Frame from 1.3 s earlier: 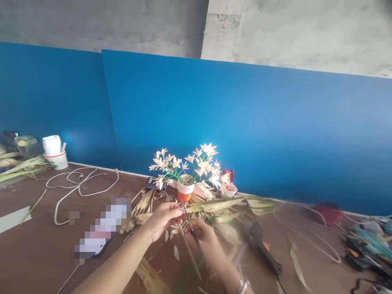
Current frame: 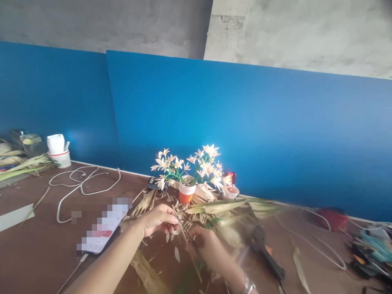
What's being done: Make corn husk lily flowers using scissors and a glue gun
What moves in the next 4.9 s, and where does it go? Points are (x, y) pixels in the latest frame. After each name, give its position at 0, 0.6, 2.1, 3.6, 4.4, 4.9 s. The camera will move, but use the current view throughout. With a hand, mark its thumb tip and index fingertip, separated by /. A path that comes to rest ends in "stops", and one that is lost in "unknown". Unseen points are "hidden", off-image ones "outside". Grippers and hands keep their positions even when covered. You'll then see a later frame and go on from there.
scissors: (187, 235) (199, 236) (200, 238) hidden hidden hidden
small corn husk petal: (178, 224) (186, 215) hidden hidden hidden hidden
left hand: (179, 221)/(176, 223) (185, 215)/(188, 216) (167, 223)/(170, 227) (209, 207)/(213, 217) (215, 226)/(208, 228) (208, 219)/(209, 227)
right hand: (189, 250)/(188, 246) (208, 251)/(205, 242) (208, 249)/(204, 244) (214, 233)/(204, 231) (208, 218)/(210, 226) (213, 220)/(211, 224)

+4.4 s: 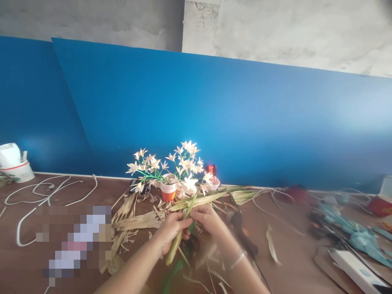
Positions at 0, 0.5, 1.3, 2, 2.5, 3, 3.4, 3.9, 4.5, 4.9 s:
long yellow-green corn husk: (183, 226) (184, 226) (194, 216) (220, 195) (207, 201) (202, 203) stops
thin corn husk strip: hidden hidden hidden hidden (194, 209) (182, 205) (191, 201) (173, 221) stops
left hand: (195, 219)/(190, 222) (188, 214)/(190, 221) (182, 218)/(189, 217) (209, 203)/(210, 190) (192, 211)/(192, 209) (180, 202)/(183, 204) (190, 195)/(192, 198) (177, 226)/(175, 237) (169, 226)/(178, 223) (173, 223)/(176, 224)
right hand: (189, 212)/(192, 220) (194, 214)/(192, 218) (210, 213)/(209, 216) (228, 188)/(227, 190) (193, 211)/(195, 216) (187, 208)/(188, 216) (194, 202)/(195, 211) (179, 231)/(175, 233) (178, 230)/(176, 232) (176, 227)/(173, 231)

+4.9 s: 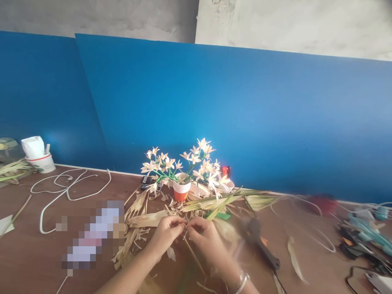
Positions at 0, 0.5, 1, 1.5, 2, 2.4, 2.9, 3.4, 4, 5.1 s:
left hand: (185, 224)/(188, 226) (187, 224)/(190, 227) (180, 213)/(179, 213) (181, 221)/(189, 212) (184, 221)/(185, 227) (182, 214)/(185, 221) (187, 217)/(192, 215) (187, 223)/(189, 220) (185, 226)/(186, 234) (190, 221)/(190, 221)
right hand: (189, 229)/(186, 234) (189, 225)/(189, 230) (193, 219)/(194, 224) (197, 220)/(197, 227) (198, 221)/(196, 227) (187, 225)/(190, 232) (193, 220)/(189, 213) (194, 221)/(191, 226) (196, 228)/(194, 236) (188, 221)/(189, 231)

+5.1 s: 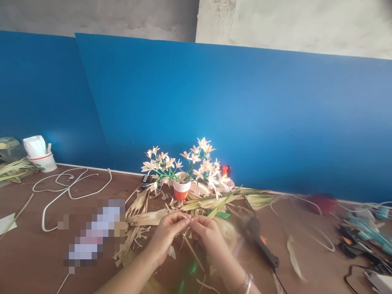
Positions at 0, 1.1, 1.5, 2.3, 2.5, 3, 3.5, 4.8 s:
scissors: hidden (198, 221) (192, 219) (193, 221) (192, 220) (193, 221) (194, 222) (195, 234)
thin corn husk strip: (190, 218) (187, 210) (181, 211) (182, 212) (182, 213) (179, 207) (182, 212) (186, 222)
left hand: (190, 219)/(190, 220) (180, 212)/(180, 209) (182, 215)/(181, 209) (185, 218)/(183, 214) (185, 217)/(183, 214) (185, 219)/(183, 216) (185, 219)/(183, 216) (189, 221)/(186, 221)
right hand: (188, 219)/(189, 229) (206, 233)/(198, 224) (203, 233)/(191, 219) (201, 233)/(190, 221) (201, 233)/(190, 219) (202, 234)/(191, 220) (203, 234)/(191, 219) (206, 249)/(203, 241)

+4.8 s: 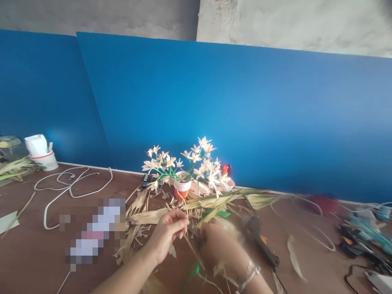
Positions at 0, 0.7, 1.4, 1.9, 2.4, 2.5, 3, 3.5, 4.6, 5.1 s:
thin corn husk strip: (187, 221) (192, 220) (192, 226) (183, 232) (187, 227) (188, 227) (188, 223) (188, 220) (187, 216) (190, 220)
left hand: (190, 220)/(186, 220) (195, 229)/(190, 228) (193, 232)/(190, 229) (182, 242)/(178, 233) (189, 234)/(187, 227) (191, 235)/(189, 231) (190, 229)/(186, 230) (189, 224)/(188, 231) (190, 219)/(190, 221) (194, 222)/(194, 223)
right hand: (206, 248)/(203, 240) (198, 226)/(195, 233) (201, 227)/(197, 231) (222, 213)/(221, 222) (195, 228)/(185, 226) (196, 226)/(188, 230) (197, 223)/(191, 227) (197, 227)/(191, 232) (191, 221)/(184, 217) (194, 221)/(191, 222)

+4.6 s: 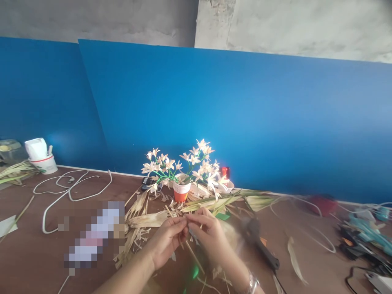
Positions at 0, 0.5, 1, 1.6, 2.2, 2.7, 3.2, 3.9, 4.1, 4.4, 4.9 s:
left hand: (189, 221)/(189, 223) (193, 225)/(193, 225) (192, 226)/(191, 232) (189, 220)/(191, 223) (183, 223)/(186, 228) (182, 226)/(184, 229) (184, 212)/(193, 219) (191, 220)/(188, 232) (189, 219)/(187, 231) (187, 216)/(186, 234) (191, 224)/(193, 227)
right hand: (191, 223)/(184, 220) (193, 223)/(190, 225) (195, 222)/(192, 226) (194, 224)/(189, 227) (193, 224)/(189, 230) (191, 229)/(187, 234) (192, 220)/(188, 221) (189, 221)/(187, 223) (189, 222)/(183, 222) (187, 221)/(185, 233) (194, 219)/(194, 226)

